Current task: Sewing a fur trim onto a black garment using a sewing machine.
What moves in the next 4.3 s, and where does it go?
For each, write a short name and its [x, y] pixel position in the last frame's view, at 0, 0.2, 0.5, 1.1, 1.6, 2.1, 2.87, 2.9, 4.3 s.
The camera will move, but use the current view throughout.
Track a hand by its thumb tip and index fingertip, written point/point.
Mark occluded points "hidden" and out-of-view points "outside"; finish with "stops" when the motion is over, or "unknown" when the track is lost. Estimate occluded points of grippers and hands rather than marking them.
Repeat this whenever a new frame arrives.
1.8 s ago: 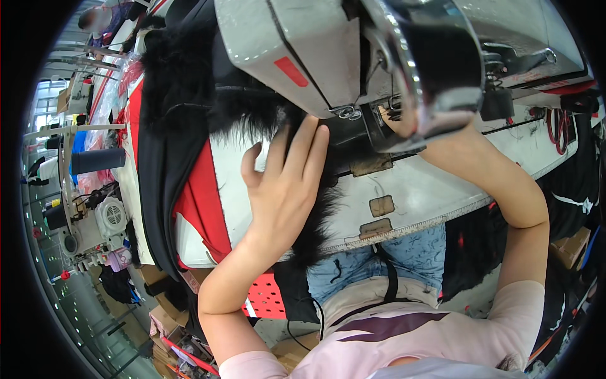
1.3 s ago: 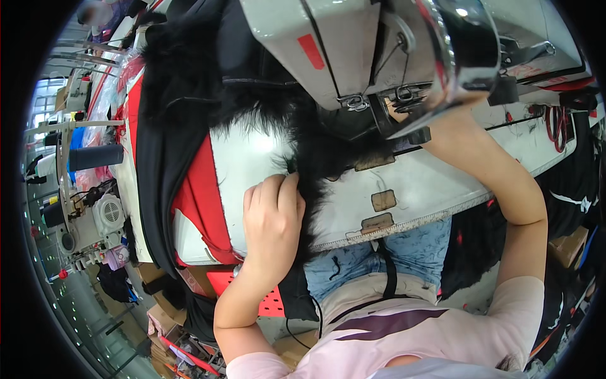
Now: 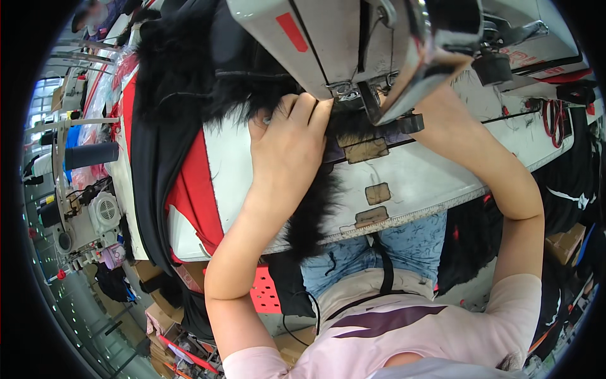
black fur trim strip: [317, 189] [310, 188] [309, 191] [301, 193] [321, 200] [310, 189] [300, 183] [299, 184] [311, 191]
left hand: [317, 131]/[326, 102] [314, 133]/[330, 104] [315, 140]/[332, 111] [304, 155]/[323, 124] [320, 162]/[335, 131] [316, 140]/[331, 110] [314, 135]/[330, 105] [314, 135]/[330, 105] [306, 150]/[314, 123]
right hand: [393, 112]/[395, 108] [395, 115]/[398, 113] [395, 119]/[398, 116] [395, 124]/[394, 117] [403, 125]/[397, 116] [401, 123]/[395, 114] [399, 122]/[396, 116] [399, 121]/[396, 115] [377, 113]/[359, 100]

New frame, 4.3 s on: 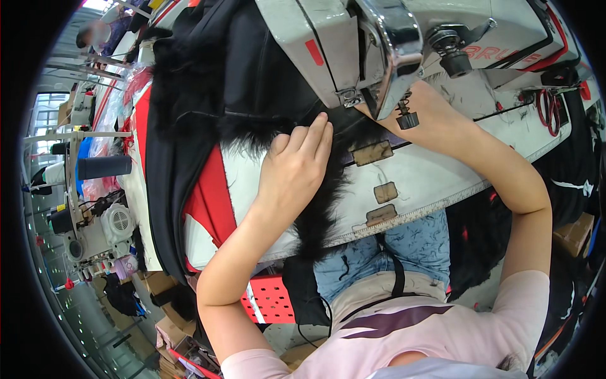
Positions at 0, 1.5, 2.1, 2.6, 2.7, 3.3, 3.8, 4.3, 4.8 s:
black fur trim strip: [324, 194] [314, 184] [316, 186] [320, 185] [324, 189] [307, 198] [299, 186] [311, 186] [310, 179]
left hand: [317, 157]/[324, 131] [321, 135]/[338, 117] [325, 132]/[338, 118] [305, 141]/[312, 133] [318, 156]/[322, 142] [310, 141]/[320, 118] [302, 134]/[316, 115] [319, 129]/[331, 115] [319, 130]/[335, 115]
right hand: [381, 119]/[364, 107] [396, 139]/[389, 131] [393, 127]/[396, 121] [394, 123]/[394, 121] [387, 121]/[390, 119] [383, 121]/[390, 116] [384, 117]/[368, 104] [403, 132]/[394, 123] [402, 136]/[394, 126]

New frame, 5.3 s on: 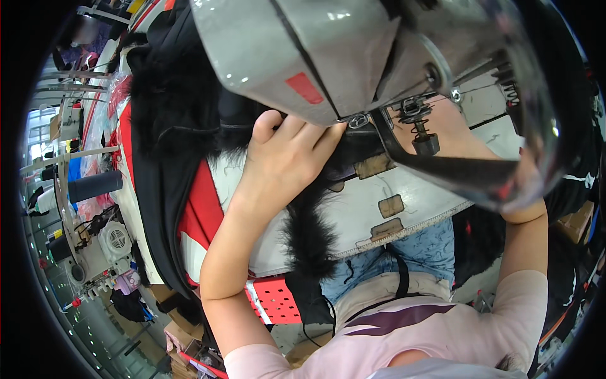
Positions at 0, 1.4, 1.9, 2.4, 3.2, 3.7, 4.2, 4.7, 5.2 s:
black garment: [223, 95] [221, 106] [237, 95] [235, 96] [236, 90] [239, 90] [230, 83] [228, 91] [230, 96]
black fur trim strip: [307, 204] [307, 214] [312, 226] [312, 224] [307, 216] [310, 216] [306, 208] [313, 221] [309, 216]
left hand: [319, 143]/[335, 125] [312, 149]/[324, 126] [322, 158]/[334, 130] [324, 154]/[339, 129] [318, 153]/[333, 128] [322, 155]/[337, 132] [301, 138]/[311, 121] [309, 162]/[312, 153] [296, 155]/[304, 126]
right hand: [398, 145]/[394, 138] [390, 135]/[390, 129] [393, 137]/[387, 123] [409, 136]/[404, 128] [401, 130]/[396, 121] [391, 127]/[386, 117] [401, 125]/[388, 116] [389, 119]/[391, 115] [383, 134]/[387, 127]

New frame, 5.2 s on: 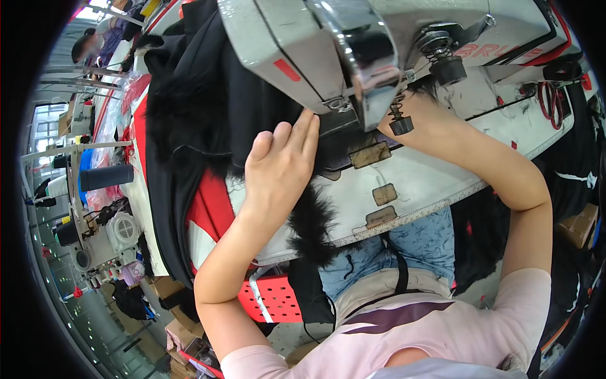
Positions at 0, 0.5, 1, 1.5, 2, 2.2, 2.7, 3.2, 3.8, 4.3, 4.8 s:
black fur trim strip: [311, 204] [314, 197] [313, 195] [317, 205] [318, 202] [317, 203] [318, 201] [323, 205] [320, 203] [321, 210] [309, 211]
left hand: [300, 148]/[308, 121] [316, 133]/[327, 112] [320, 136]/[331, 116] [318, 142]/[329, 118] [319, 140]/[329, 118] [321, 137]/[329, 119] [319, 135]/[325, 121] [332, 131]/[339, 115] [321, 138]/[331, 120] [327, 137]/[334, 116] [311, 141]/[322, 122]
right hand: [379, 128]/[383, 123] [390, 124]/[392, 117] [386, 138]/[382, 130] [395, 145]/[386, 134] [391, 141]/[385, 133] [391, 137]/[385, 129] [389, 124]/[369, 110] [404, 134]/[402, 125] [400, 141]/[394, 132] [393, 134]/[386, 125] [394, 130]/[393, 125]

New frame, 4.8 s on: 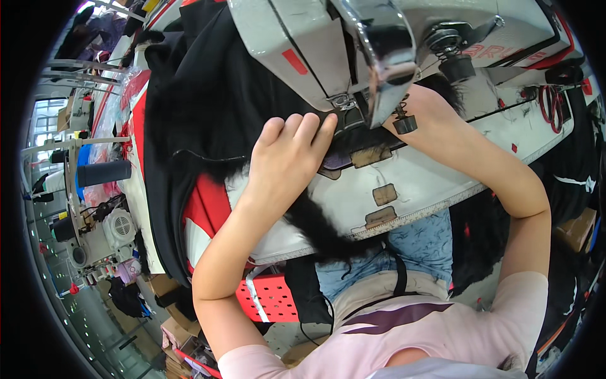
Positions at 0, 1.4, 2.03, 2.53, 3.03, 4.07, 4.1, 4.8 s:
black fur trim strip: [309, 210] [327, 202] [330, 205] [330, 204] [332, 202] [334, 201] [334, 202] [329, 198]
left hand: [312, 139]/[323, 120] [317, 139]/[326, 120] [322, 141]/[335, 117] [327, 139]/[337, 115] [331, 138]/[341, 116] [326, 137]/[333, 115] [326, 137]/[333, 116] [319, 130]/[326, 111]
right hand: [396, 130]/[395, 125] [409, 130]/[405, 126] [399, 123]/[384, 111] [418, 121]/[404, 106] [402, 136]/[398, 133] [402, 133]/[376, 107] [401, 133]/[376, 107] [369, 116]/[373, 109]

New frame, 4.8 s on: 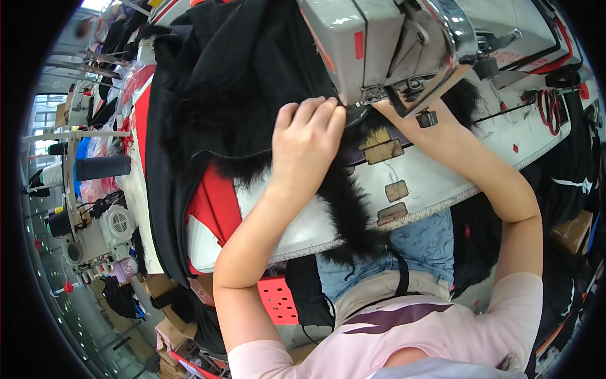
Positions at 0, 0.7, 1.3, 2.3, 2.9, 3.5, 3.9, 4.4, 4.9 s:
black fur trim strip: [341, 194] [347, 192] [349, 195] [351, 194] [354, 195] [352, 193] [352, 196] [349, 195] [342, 188]
left hand: [331, 128]/[338, 109] [341, 128]/[347, 110] [344, 128]/[347, 118] [341, 134]/[347, 115] [343, 134]/[354, 114] [344, 134]/[352, 112] [343, 137]/[351, 113] [342, 124]/[344, 113] [331, 127]/[339, 113]
right hand: [382, 114]/[385, 109] [409, 114]/[410, 112] [417, 117]/[414, 112] [405, 117]/[398, 113] [418, 111]/[408, 97] [404, 119]/[393, 108] [403, 127]/[398, 121] [401, 113]/[390, 107] [399, 112]/[397, 110]

